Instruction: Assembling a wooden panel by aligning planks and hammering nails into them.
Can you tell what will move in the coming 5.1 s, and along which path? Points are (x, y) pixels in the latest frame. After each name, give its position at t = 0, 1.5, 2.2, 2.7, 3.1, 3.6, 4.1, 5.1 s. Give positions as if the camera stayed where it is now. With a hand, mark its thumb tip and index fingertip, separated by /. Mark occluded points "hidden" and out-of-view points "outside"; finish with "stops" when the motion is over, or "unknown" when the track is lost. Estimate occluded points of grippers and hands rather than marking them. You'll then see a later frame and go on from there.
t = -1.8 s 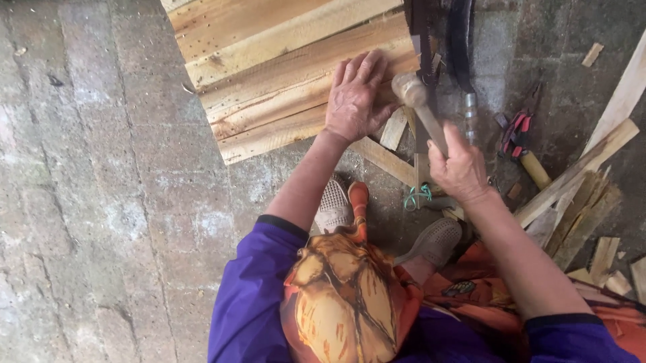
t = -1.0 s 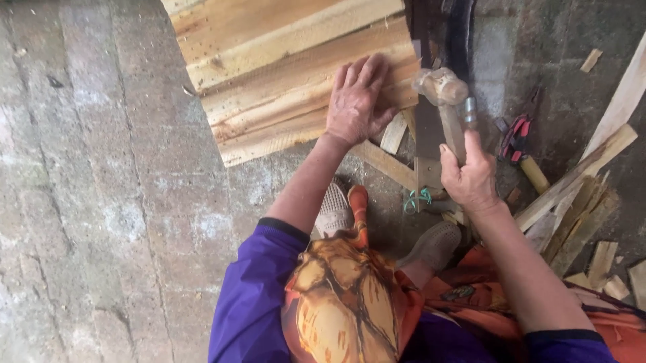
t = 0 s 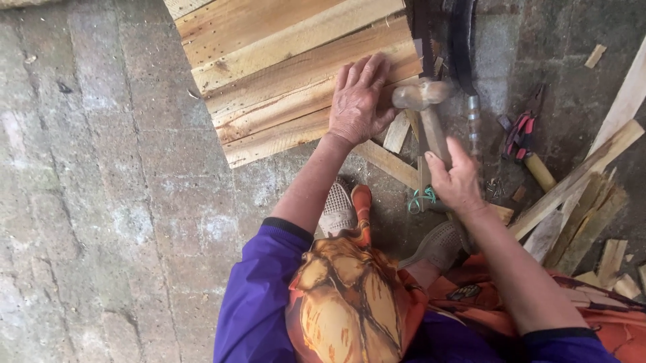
hammer with wooden handle: (441, 156) (473, 157) (471, 164) (472, 164) (468, 137) (460, 136) (465, 159) (467, 138)
right hand: (431, 154)/(432, 154) (459, 146)/(469, 149) (457, 155)/(466, 157) (456, 151)/(467, 155) (454, 129)/(464, 127) (454, 129)/(460, 132) (450, 151)/(459, 152) (455, 132)/(462, 139)

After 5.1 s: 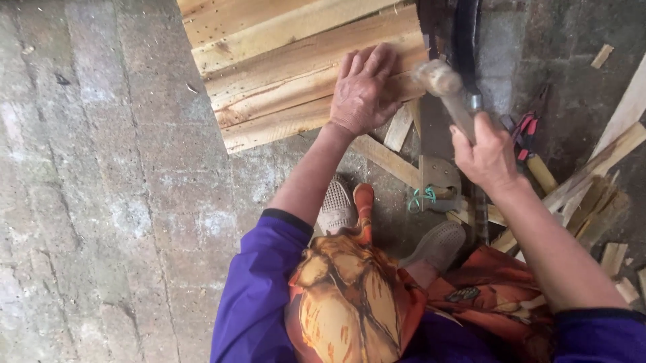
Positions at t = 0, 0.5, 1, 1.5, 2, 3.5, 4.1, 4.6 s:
hammer with wooden handle: (472, 134) (456, 144) (450, 144) (474, 152) (480, 153) (495, 143) (504, 159) (481, 161)
right hand: (460, 128)/(468, 135) (442, 138)/(449, 140) (437, 138)/(440, 145) (458, 140)/(464, 145) (465, 136)/(472, 144) (482, 118)/(488, 128) (486, 152)/(500, 135) (460, 153)/(469, 152)

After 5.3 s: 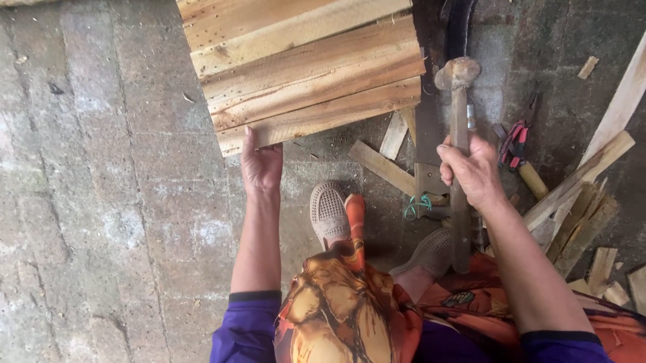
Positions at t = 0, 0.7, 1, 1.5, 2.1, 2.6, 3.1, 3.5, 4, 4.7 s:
wooden plank panel: (297, 52) (304, 32) (327, 31) (315, 49) (314, 58) (319, 25) (325, 12) (334, 13) (309, 22) (325, 20)
hammer with wooden handle: (459, 156) (457, 173) (446, 178) (414, 179) (441, 164) (434, 190) (422, 205) stops
left hand: (246, 131)/(252, 128) (233, 104)/(219, 92) (237, 56)/(233, 58) (314, 111)/(260, 102) (344, 103)/(288, 90) (338, 101)/(286, 87) (337, 95)/(283, 85) (331, 92)/(274, 79) (243, 64)/(245, 59) (261, 48)/(262, 46)
right hand: (441, 146)/(445, 152) (445, 169)/(443, 182) (442, 178)/(440, 175) (423, 172)/(423, 169) (441, 148)/(448, 150) (421, 187)/(427, 164) (449, 157)/(456, 155) (465, 172)/(481, 163) (483, 148)/(497, 154) (447, 173)/(453, 169)

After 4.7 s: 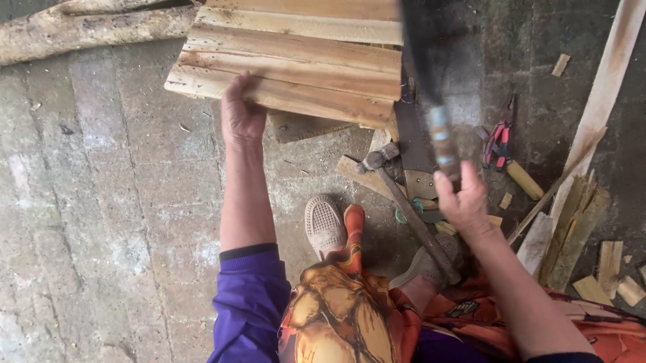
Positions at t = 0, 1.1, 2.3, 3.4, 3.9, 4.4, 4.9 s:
curved machete with long handle: (438, 116) (410, 128) (409, 127) (448, 112) (451, 107) stops
chisel with yellow wooden handle: (511, 166) (511, 166) (511, 166) (511, 166) (511, 166) (499, 147) (506, 183)
left hand: (243, 72)/(244, 70) (359, 120)/(360, 123) (355, 93)/(378, 91) (355, 110)/(362, 114) (347, 73)/(333, 37) (346, 75)/(333, 39) (352, 72)/(335, 36)
right hand: (434, 175)/(440, 170) (420, 182)/(426, 177) (435, 178)/(441, 177) (441, 151)/(458, 145) (448, 148)/(450, 148) (490, 155)/(505, 142) (500, 186)/(508, 202)

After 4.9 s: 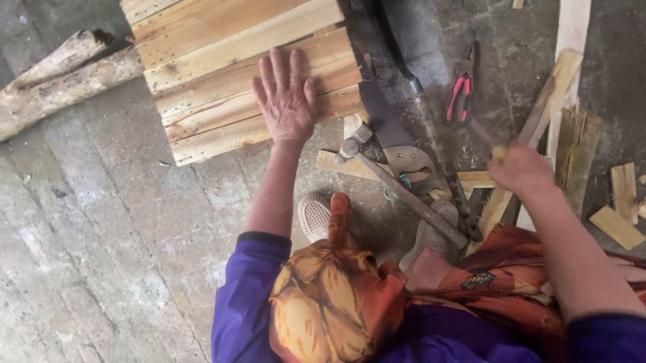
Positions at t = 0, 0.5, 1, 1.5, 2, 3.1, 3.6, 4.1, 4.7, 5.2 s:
chisel with yellow wooden handle: (499, 151) (383, 156) (378, 149) (384, 138) (387, 129) (365, 149) (358, 154) (382, 139) (402, 120) (396, 125)
right hand: (496, 156)/(510, 171) (394, 176)/(395, 163) (389, 169)/(391, 151) (389, 151)/(400, 146) (396, 146)/(399, 145) (364, 164)/(369, 161) (354, 166)/(353, 166) (385, 147)/(393, 154) (405, 125)/(414, 139) (400, 128)/(413, 147)

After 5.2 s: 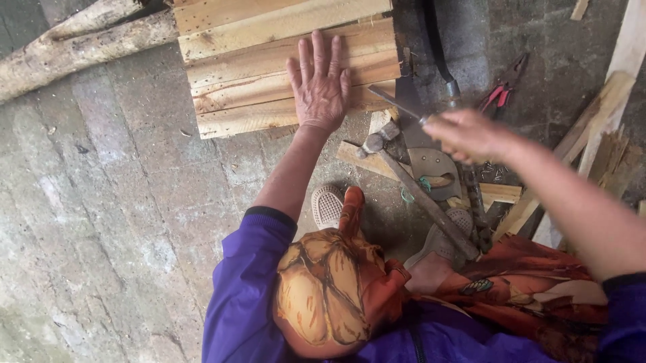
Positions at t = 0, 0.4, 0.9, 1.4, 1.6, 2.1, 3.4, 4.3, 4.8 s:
wooden plank panel: (288, 40) (288, 40) (288, 40) (288, 40) (288, 40) (288, 40) (288, 40) (288, 40) (309, 50)
hammer with wooden handle: (422, 197) (422, 197) (422, 197) (422, 187) (429, 185) (445, 176) (437, 196) stops
curved machete with long handle: (453, 89) (453, 89) (453, 89) (453, 89) (453, 89) (453, 89) outside hidden hidden
chisel with yellow wooden handle: (425, 121) (500, 117) (515, 126) (515, 126) (515, 126) (515, 126) (515, 126) (515, 126) hidden
left hand: (349, 71)/(337, 37) (349, 69)/(333, 35) (347, 70)/(332, 36) (346, 67)/(333, 34) (345, 70)/(331, 37) (343, 75)/(332, 44) (351, 64)/(338, 33) (260, 92)/(216, 87) (280, 115)/(292, 112)
right hand: (428, 124)/(440, 145) (489, 133)/(501, 135) (474, 139)/(484, 127) (409, 189)/(416, 171) (419, 191)/(421, 187) (436, 176)/(446, 176) outside (557, 84)/(568, 69) (407, 38)/(409, 45)

